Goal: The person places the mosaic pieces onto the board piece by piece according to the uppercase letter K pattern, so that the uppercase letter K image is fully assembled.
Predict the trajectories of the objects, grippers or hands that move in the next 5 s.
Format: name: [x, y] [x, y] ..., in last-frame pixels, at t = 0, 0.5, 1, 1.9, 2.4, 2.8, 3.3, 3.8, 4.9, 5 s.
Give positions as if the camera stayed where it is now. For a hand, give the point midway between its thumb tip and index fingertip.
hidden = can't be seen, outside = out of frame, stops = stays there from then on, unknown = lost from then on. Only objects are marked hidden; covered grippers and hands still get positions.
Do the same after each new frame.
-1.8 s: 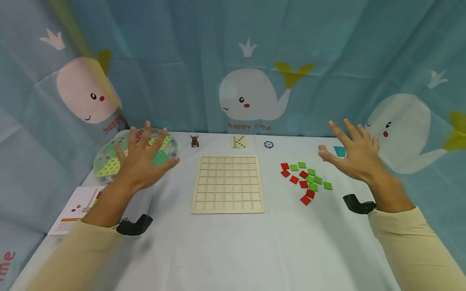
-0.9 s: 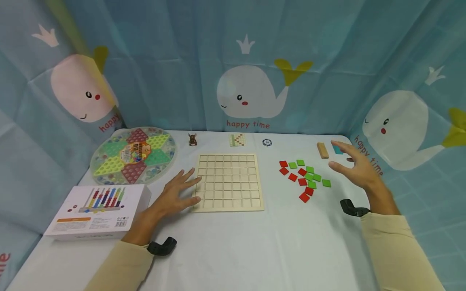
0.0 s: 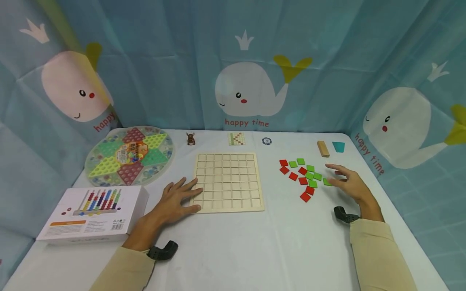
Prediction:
green square mosaic tile: [327, 182] [328, 182] [332, 173] [304, 149] [264, 147] [238, 147] [219, 149] [213, 155] [210, 158] [210, 158]
right hand: [324, 173] [325, 183] [328, 174] [301, 151] [260, 148] [234, 148] [213, 150] [208, 155] [208, 151] [211, 151]

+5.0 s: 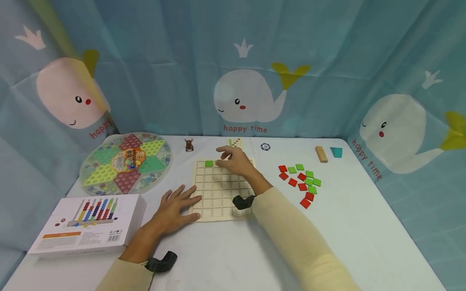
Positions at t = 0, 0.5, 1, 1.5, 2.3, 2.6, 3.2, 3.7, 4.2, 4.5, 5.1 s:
green square mosaic tile: [312, 189] [312, 189] [312, 189] [312, 189] [312, 189] [313, 189] [319, 181] [308, 172] [279, 169] [264, 167] [231, 164]
right hand: [210, 157] [239, 164] [276, 169] [301, 175] [313, 189] [312, 191] [318, 183] [305, 174] [278, 171] [262, 168] [227, 166]

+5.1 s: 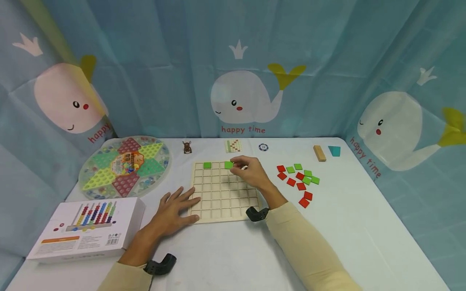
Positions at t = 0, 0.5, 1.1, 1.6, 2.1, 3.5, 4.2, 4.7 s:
green square mosaic tile: [229, 165] [212, 168] [206, 171] stops
right hand: [225, 166] [207, 169] [203, 171] [208, 165] [241, 162] [312, 173] [315, 182] [316, 175]

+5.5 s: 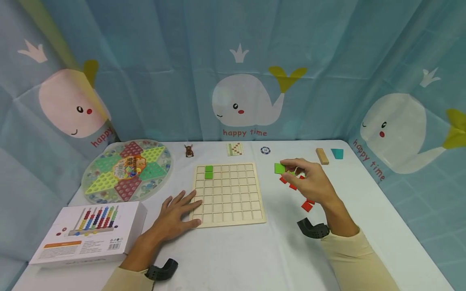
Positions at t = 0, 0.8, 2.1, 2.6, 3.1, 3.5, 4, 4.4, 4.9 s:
green square mosaic tile: [280, 168] [223, 171] [208, 182] stops
right hand: [279, 170] [219, 173] [203, 182] [215, 169] [245, 174] [278, 174] [305, 175] [309, 183] [309, 185]

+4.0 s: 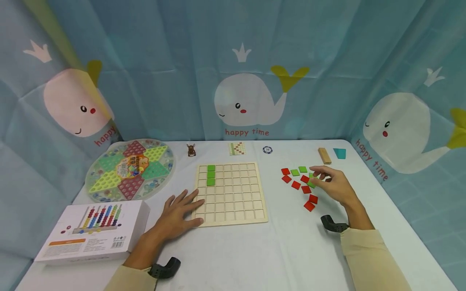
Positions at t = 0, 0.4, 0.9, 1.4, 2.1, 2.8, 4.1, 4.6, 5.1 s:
green square mosaic tile: [312, 184] [312, 184] [312, 182] [317, 177] [299, 170] [256, 172] [211, 190] stops
right hand: [307, 175] [311, 183] [311, 185] [316, 178] [299, 172] [254, 174] [206, 190] [208, 188] [216, 180]

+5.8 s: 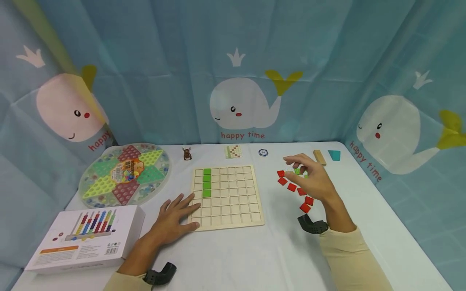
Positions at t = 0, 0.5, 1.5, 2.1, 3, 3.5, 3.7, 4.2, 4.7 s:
green square mosaic tile: [308, 178] [308, 178] [311, 175] [308, 169] [260, 176] [229, 183] [220, 188] [207, 198] [206, 201]
right hand: [282, 168] [306, 165] [308, 176] [304, 170] [256, 180] [223, 186] [215, 190] [202, 200] [200, 202]

